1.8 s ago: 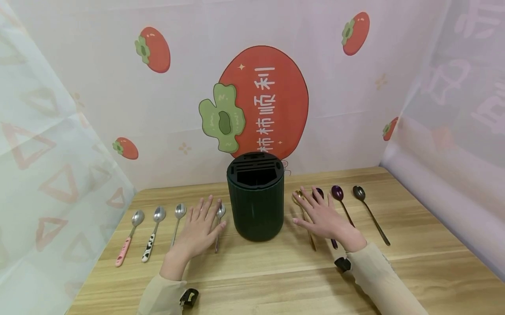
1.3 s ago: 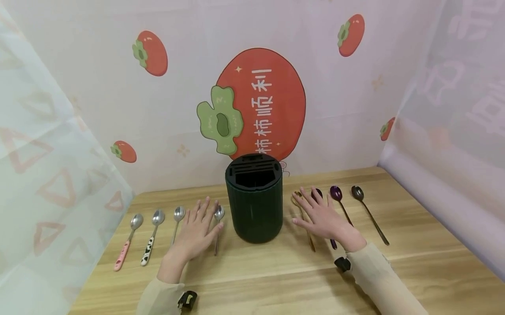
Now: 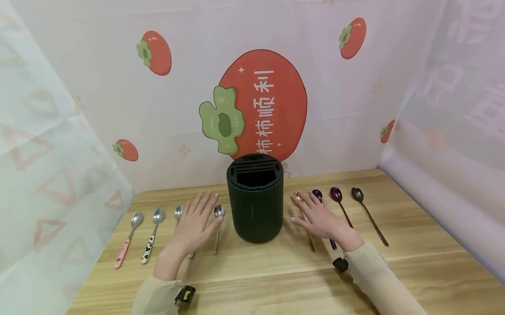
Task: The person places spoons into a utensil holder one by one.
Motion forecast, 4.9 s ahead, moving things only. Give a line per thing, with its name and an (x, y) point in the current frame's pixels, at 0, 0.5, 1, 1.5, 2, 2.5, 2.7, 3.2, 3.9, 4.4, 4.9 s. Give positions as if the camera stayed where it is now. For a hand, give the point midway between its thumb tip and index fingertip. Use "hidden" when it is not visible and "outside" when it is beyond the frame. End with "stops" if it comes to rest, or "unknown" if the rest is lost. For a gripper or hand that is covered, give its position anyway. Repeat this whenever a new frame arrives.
left hand: (218, 208) (220, 203) (221, 198) (220, 196) (219, 191) (220, 187) (222, 185) (227, 181) (234, 180) (238, 178) (241, 178)
right hand: (292, 208) (293, 206) (297, 208) (298, 209) (298, 210) (299, 210) (300, 210) (300, 213) (301, 215) (303, 216) (305, 220)

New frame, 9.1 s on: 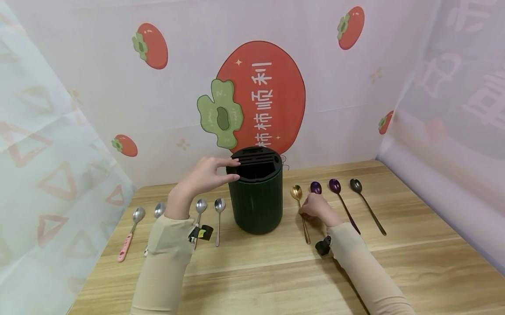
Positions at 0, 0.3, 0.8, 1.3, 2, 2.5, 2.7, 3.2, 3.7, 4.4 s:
gold long-handled spoon: (302, 213) (302, 212) (301, 212) (300, 210) (300, 206) (298, 203) (298, 202) (298, 198) (299, 191) (299, 177)
right hand: (302, 215) (301, 214) (301, 214) (300, 211) (299, 206) (298, 203) (298, 201) (298, 195) (299, 189) (298, 177)

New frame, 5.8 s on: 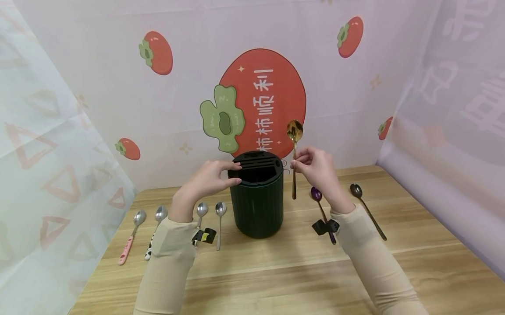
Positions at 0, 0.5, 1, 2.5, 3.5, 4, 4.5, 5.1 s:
gold long-handled spoon: (294, 160) (290, 153) (288, 146) (288, 130) (274, 137) (275, 141) (275, 146) (274, 152)
right hand: (294, 161) (290, 155) (288, 148) (286, 132) (273, 140) (273, 142) (273, 146) (272, 150)

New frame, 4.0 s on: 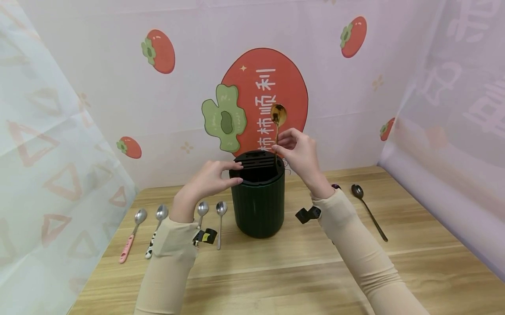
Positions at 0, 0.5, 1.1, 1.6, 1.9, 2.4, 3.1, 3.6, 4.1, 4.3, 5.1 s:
gold long-handled spoon: (277, 141) (276, 146) (276, 152) (273, 161) (270, 166) (257, 180) stops
right hand: (275, 142) (275, 146) (274, 150) (273, 156) (273, 158) (286, 157) (304, 169) (312, 180) (318, 190) (320, 195) (324, 208)

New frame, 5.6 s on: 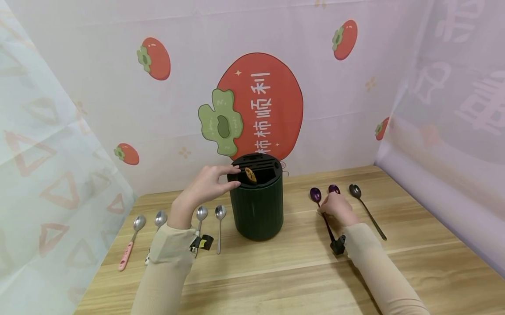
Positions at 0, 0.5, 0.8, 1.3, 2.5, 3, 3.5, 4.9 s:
purple long-handled spoon: (324, 216) (324, 216) (323, 216) (322, 215) (319, 212) (318, 209) (317, 204) (312, 185)
right hand: (322, 212) (324, 212) (324, 212) (323, 212) (319, 211) (318, 207) (317, 202) (313, 183)

